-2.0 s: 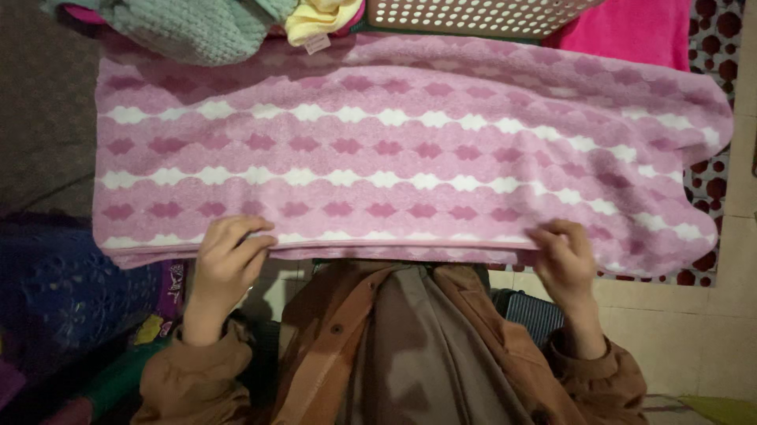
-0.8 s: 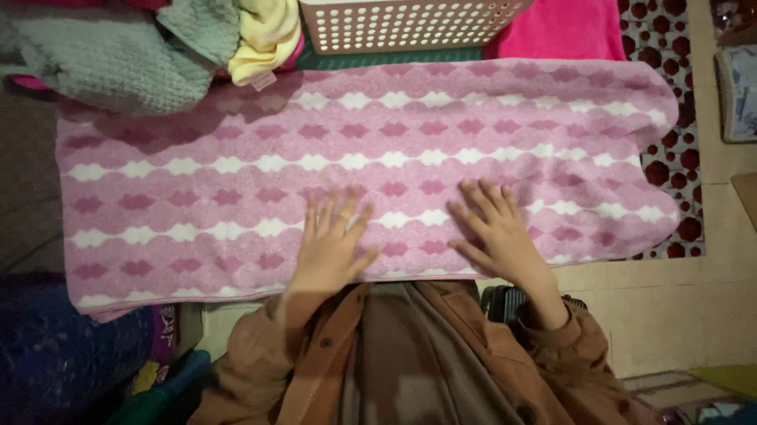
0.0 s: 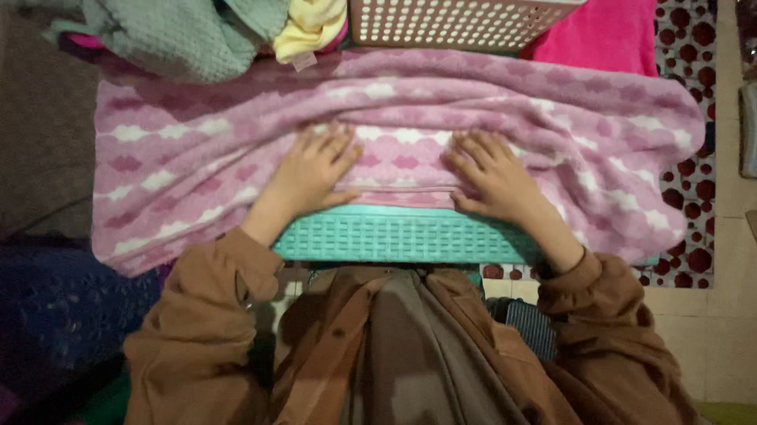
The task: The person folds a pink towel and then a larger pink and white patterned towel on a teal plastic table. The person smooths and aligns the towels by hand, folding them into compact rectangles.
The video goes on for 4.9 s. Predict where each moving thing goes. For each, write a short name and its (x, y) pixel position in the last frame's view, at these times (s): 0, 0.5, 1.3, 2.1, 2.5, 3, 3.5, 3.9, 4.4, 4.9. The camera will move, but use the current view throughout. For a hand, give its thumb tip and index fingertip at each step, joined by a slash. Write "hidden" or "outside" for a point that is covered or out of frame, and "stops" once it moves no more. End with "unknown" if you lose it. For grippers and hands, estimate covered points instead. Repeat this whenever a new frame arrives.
pink and white patterned towel: (396, 136) (397, 141) (401, 162) (395, 174) (389, 168) (408, 174) (418, 171) (413, 164) (430, 164) (439, 157)
left hand: (357, 195)/(359, 154) (342, 196)/(347, 185) (329, 243)/(337, 229) (242, 144)/(214, 98) (269, 167)/(247, 141) (421, 219)/(407, 166) (487, 272)/(509, 223) (482, 275)/(521, 245) (513, 259)/(510, 232) (512, 280)/(528, 229)
right hand: (450, 193)/(444, 155) (486, 199)/(485, 183) (494, 251)/(487, 227) (443, 175)/(458, 115) (435, 177)/(442, 127) (534, 215)/(561, 172) (648, 253)/(672, 248) (623, 266)/(649, 274) (635, 262)/(652, 254) (605, 257)/(633, 241)

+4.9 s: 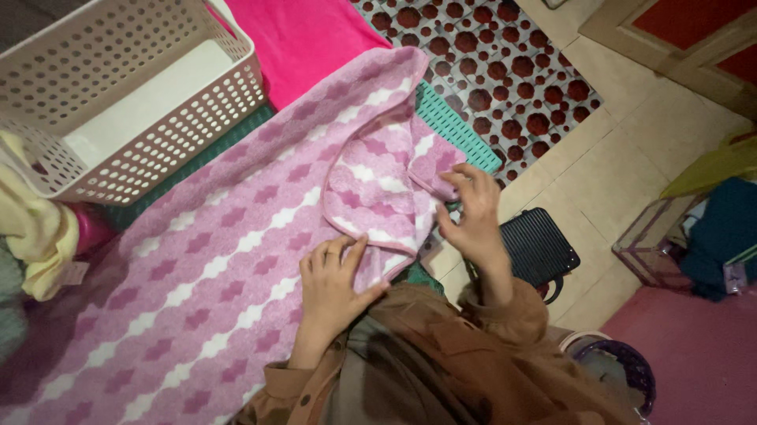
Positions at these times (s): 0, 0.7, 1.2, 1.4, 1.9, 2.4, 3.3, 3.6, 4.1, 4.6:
pink and white patterned towel: (231, 260) (232, 261) (230, 263) (231, 261) (232, 258) (234, 247) (237, 248) (240, 250) (244, 245) (239, 251)
left hand: (386, 285)/(362, 236) (385, 290)/(357, 231) (376, 292)/(373, 244) (385, 295)/(369, 248) (383, 289)/(380, 255) (343, 255)/(336, 235) (360, 259)/(336, 222) (369, 267)/(338, 226) (379, 288)/(346, 233) (367, 307)/(346, 246)
right hand: (435, 205)/(441, 176) (552, 119)/(560, 108) (477, 153)/(485, 133) (422, 145)/(431, 129) (457, 63)/(460, 73) (414, 34)/(410, 15) (451, 178)/(451, 165) (489, 185)/(486, 179) (518, 148)/(525, 146) (517, 154)/(518, 158)

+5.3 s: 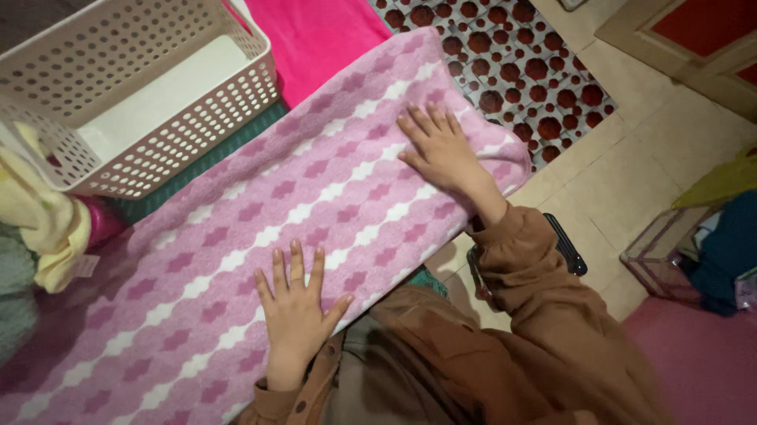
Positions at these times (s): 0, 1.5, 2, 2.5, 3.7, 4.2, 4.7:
pink and white patterned towel: (248, 248) (252, 273) (247, 282) (242, 267) (232, 265) (229, 275) (238, 280)
left hand: (350, 296)/(319, 250) (284, 376)/(277, 345) (255, 372)/(248, 354) (221, 349)/(200, 333) (254, 318)/(246, 301) (303, 320)/(260, 278) (307, 311)/(301, 283)
right hand: (404, 147)/(403, 113) (497, 154)/(515, 134) (530, 131)/(529, 108) (466, 118)/(488, 88) (352, 216)/(345, 204) (355, 261)/(323, 247) (417, 225)/(395, 209)

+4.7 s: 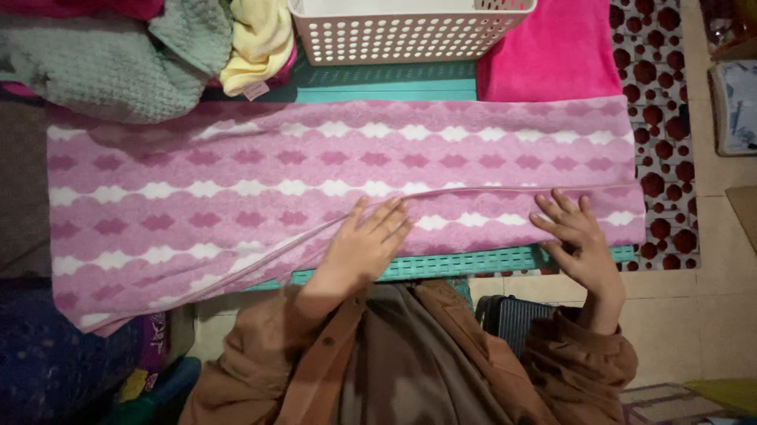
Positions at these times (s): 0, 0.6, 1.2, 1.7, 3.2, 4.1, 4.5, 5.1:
pink and white patterned towel: (361, 179) (343, 187) (332, 194) (332, 198) (308, 209) (326, 193) (321, 192) (322, 198)
left hand: (395, 243)/(409, 217) (251, 262)/(264, 247) (132, 290)/(133, 283) (213, 269)/(222, 258) (60, 344)/(54, 308) (39, 234)/(41, 220) (50, 258)/(48, 243) (119, 279)/(121, 248)
right hand: (541, 240)/(531, 215) (413, 208)/(416, 192) (446, 208)/(442, 203) (516, 212)/(508, 204) (423, 232)/(426, 220) (454, 212)/(464, 211) (406, 223)/(417, 202) (514, 212)/(530, 208)

